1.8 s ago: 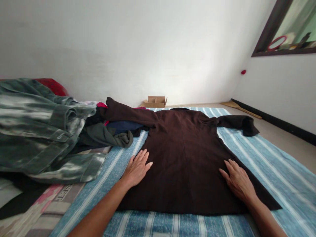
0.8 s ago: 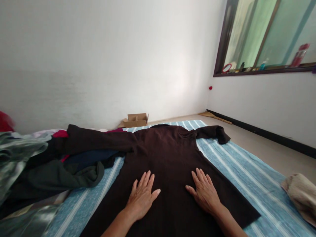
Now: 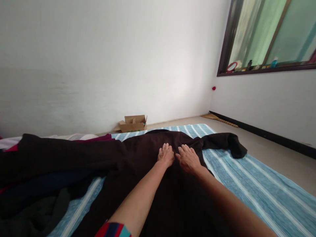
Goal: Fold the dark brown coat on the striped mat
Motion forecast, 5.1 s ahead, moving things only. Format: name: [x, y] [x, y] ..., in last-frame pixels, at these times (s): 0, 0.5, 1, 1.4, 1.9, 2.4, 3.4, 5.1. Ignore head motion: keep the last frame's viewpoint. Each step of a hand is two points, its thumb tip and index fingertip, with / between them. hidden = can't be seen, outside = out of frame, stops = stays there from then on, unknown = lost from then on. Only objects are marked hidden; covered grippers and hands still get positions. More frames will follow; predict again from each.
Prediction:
dark brown coat: [160, 178] [160, 178] [160, 178] [160, 178] [160, 178] [160, 178] [160, 173] [169, 185]
left hand: [173, 152]/[171, 148] [177, 150]/[172, 145] [177, 151]/[173, 146] [177, 151]/[173, 146] [177, 150]/[173, 145] [187, 148]/[185, 147] [229, 143]/[229, 134] [185, 115]/[189, 117]
right hand: [177, 154]/[178, 148] [178, 150]/[182, 145] [175, 143]/[179, 140] [175, 143]/[178, 141] [183, 148]/[186, 148] [235, 193]/[236, 195] [235, 188]/[232, 196] [254, 225]/[248, 225]

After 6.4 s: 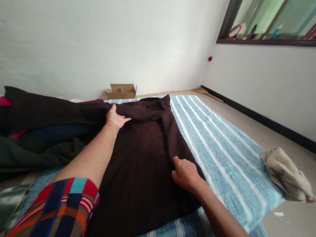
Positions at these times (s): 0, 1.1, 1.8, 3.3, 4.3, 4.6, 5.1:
dark brown coat: [143, 150] [143, 150] [143, 150] [143, 150] [142, 143] [141, 142] [144, 146]
left hand: [115, 103]/[123, 103] [137, 125]/[137, 129] [182, 167]/[184, 157] unknown
right hand: [174, 171]/[174, 165] [213, 169]/[210, 166] [213, 199]/[205, 177] [212, 197]/[199, 183] [168, 164]/[171, 152] [172, 163]/[175, 152] [174, 163]/[177, 152]

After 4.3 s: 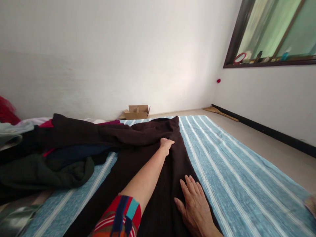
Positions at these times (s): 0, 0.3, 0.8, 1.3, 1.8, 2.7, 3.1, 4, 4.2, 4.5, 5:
left hand: [174, 143]/[171, 143] [171, 145]/[169, 144] [180, 149]/[179, 144] [191, 166]/[187, 157] [192, 189]/[190, 174] outside/[196, 221] outside/[196, 234] outside outside outside outside
right hand: [177, 198]/[181, 182] [182, 197]/[186, 182] [184, 197]/[188, 182] [213, 234]/[208, 211] outside outside outside outside outside outside outside/[210, 227]

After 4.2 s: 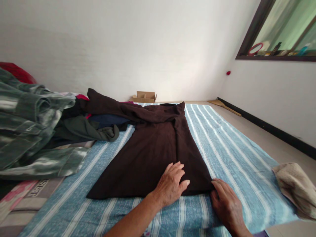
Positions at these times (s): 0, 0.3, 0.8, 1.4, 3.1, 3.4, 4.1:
dark brown coat: [159, 142] [159, 142] [159, 142] [159, 142] [152, 136] stops
left hand: [187, 182]/[186, 177] [187, 189]/[185, 182] [182, 187]/[180, 187] [177, 136]/[175, 136] [180, 105]/[178, 103] [182, 102]/[180, 103] [181, 106]/[181, 101]
right hand: [215, 190]/[211, 183] [214, 191]/[210, 183] [202, 178]/[198, 167] [180, 124]/[178, 126] [176, 119]/[176, 118] stops

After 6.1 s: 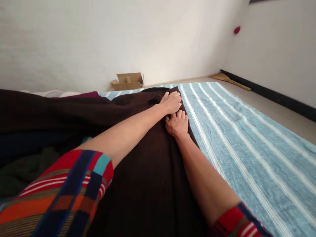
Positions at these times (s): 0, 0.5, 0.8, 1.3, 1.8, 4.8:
left hand: [180, 105]/[178, 107] outside/[147, 221] outside outside outside unknown
right hand: [167, 118]/[175, 111] [175, 164]/[175, 152] outside outside outside outside

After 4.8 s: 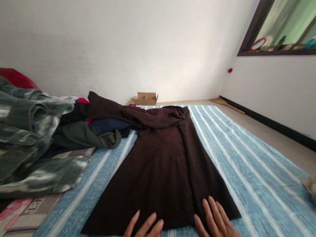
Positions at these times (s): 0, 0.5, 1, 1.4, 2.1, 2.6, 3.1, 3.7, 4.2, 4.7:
dark brown coat: [164, 150] [164, 150] [164, 150] [164, 150] [164, 150] [164, 150] [164, 150] [161, 143] [164, 141] [165, 141]

